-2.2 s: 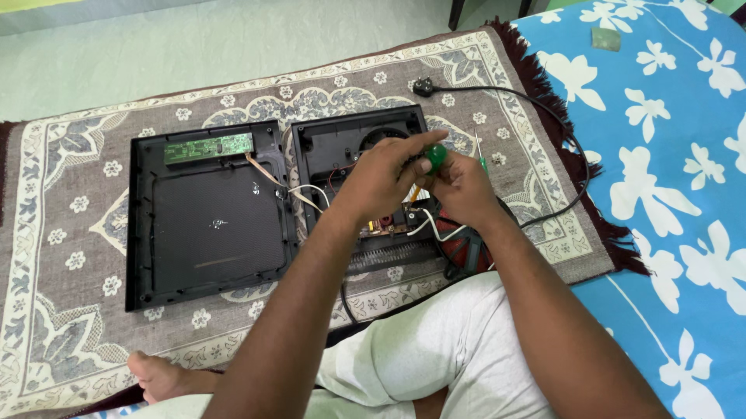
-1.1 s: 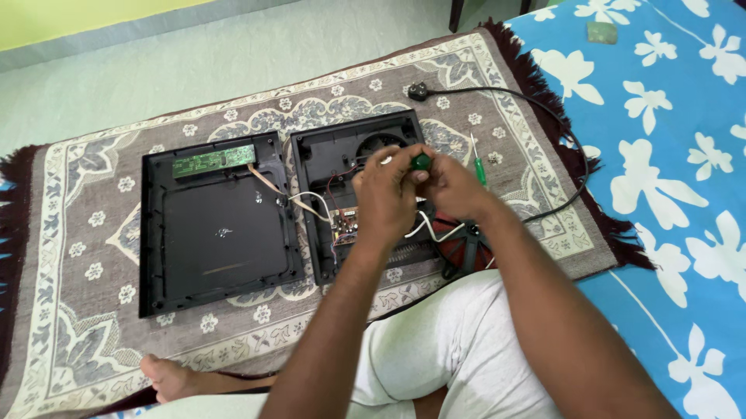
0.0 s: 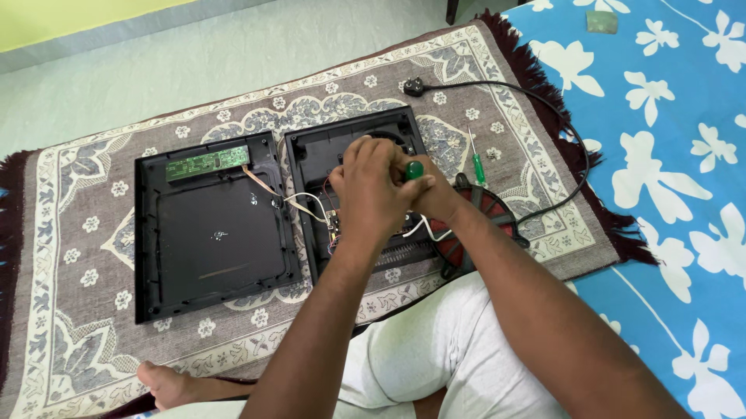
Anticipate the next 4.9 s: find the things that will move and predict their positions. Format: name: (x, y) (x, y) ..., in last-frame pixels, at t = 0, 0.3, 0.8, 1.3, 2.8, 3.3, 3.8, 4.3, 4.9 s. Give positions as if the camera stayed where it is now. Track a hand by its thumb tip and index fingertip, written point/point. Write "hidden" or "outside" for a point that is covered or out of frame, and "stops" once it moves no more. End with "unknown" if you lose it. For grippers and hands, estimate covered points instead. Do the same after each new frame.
left hand: (429, 185)/(398, 173) (436, 178)/(398, 169) (408, 175)/(412, 137) (419, 180)/(405, 160) (421, 174)/(404, 154) (420, 177)/(404, 158) (419, 176)/(401, 160) (407, 174)/(408, 140) (412, 175)/(404, 142)
right hand: (390, 195)/(390, 187) (403, 183)/(414, 165) (403, 184)/(394, 169) (401, 184)/(411, 165) (401, 187)/(410, 175) (401, 189)/(412, 174) (401, 188)/(408, 164) (406, 181)/(401, 167) (402, 187)/(405, 173)

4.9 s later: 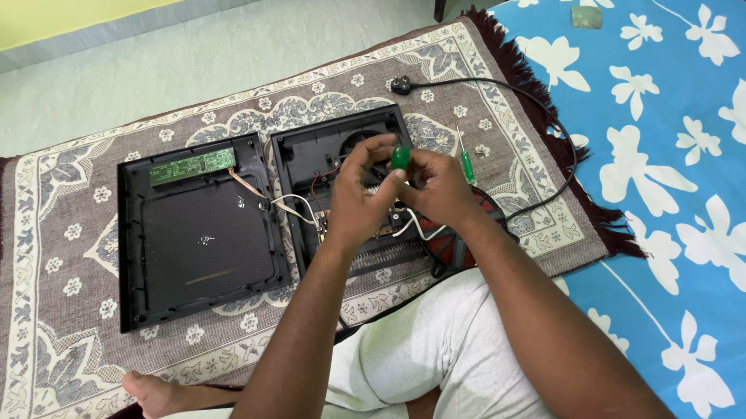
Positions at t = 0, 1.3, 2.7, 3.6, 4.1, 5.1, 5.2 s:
left hand: (400, 174)/(392, 141) (397, 175)/(394, 139) (411, 176)/(387, 164) (394, 169)/(390, 137) (393, 180)/(381, 133) (366, 210)/(367, 201) (372, 216)/(371, 208)

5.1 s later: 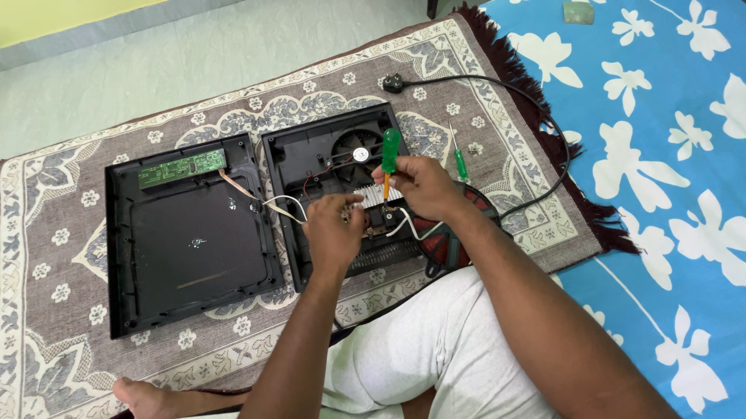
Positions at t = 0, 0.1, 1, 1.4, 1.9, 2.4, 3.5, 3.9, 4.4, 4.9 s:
large green-handled screwdriver with orange shaft: (389, 162) (392, 159) (413, 140) (390, 155) (374, 188) (375, 185) (377, 180) (383, 173) (376, 176) (375, 177)
left hand: (359, 209)/(360, 200) (366, 216)/(364, 207) (380, 220)/(379, 216) (341, 222)/(340, 210) (359, 197)/(358, 183) (373, 192)/(368, 166) (375, 185)/(370, 165) (385, 185)/(377, 167) (379, 182)/(383, 147) (386, 176)/(395, 164)
right hand: (392, 180)/(377, 175) (391, 178)/(378, 171) (404, 160)/(394, 152) (383, 180)/(376, 170) (370, 206)/(362, 195) (371, 206)/(365, 196) (370, 199)/(363, 194) (365, 191)/(366, 170) (368, 187)/(370, 181) (370, 199)/(367, 196)

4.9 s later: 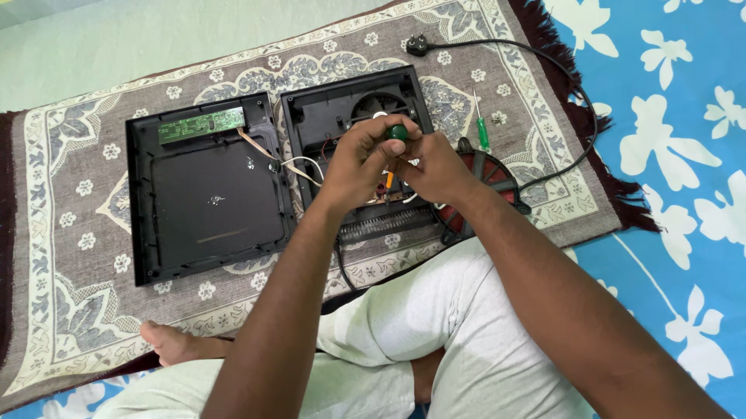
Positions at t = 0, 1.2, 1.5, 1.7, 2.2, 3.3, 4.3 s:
large green-handled screwdriver with orange shaft: (395, 142) (375, 154) (388, 154) (392, 151) (386, 145) (389, 141) (386, 147)
left hand: (407, 141)/(417, 129) (402, 140)/(384, 112) (382, 153)/(403, 124) (402, 154)/(393, 139) (389, 146)/(395, 116) (403, 142)/(387, 107) (407, 156)/(393, 125)
right hand: (388, 165)/(385, 162) (373, 169)/(379, 159) (379, 172)/(382, 168) (379, 181)/(375, 146) (378, 164)/(376, 141) (379, 162)/(383, 144) (377, 168)/(390, 148)

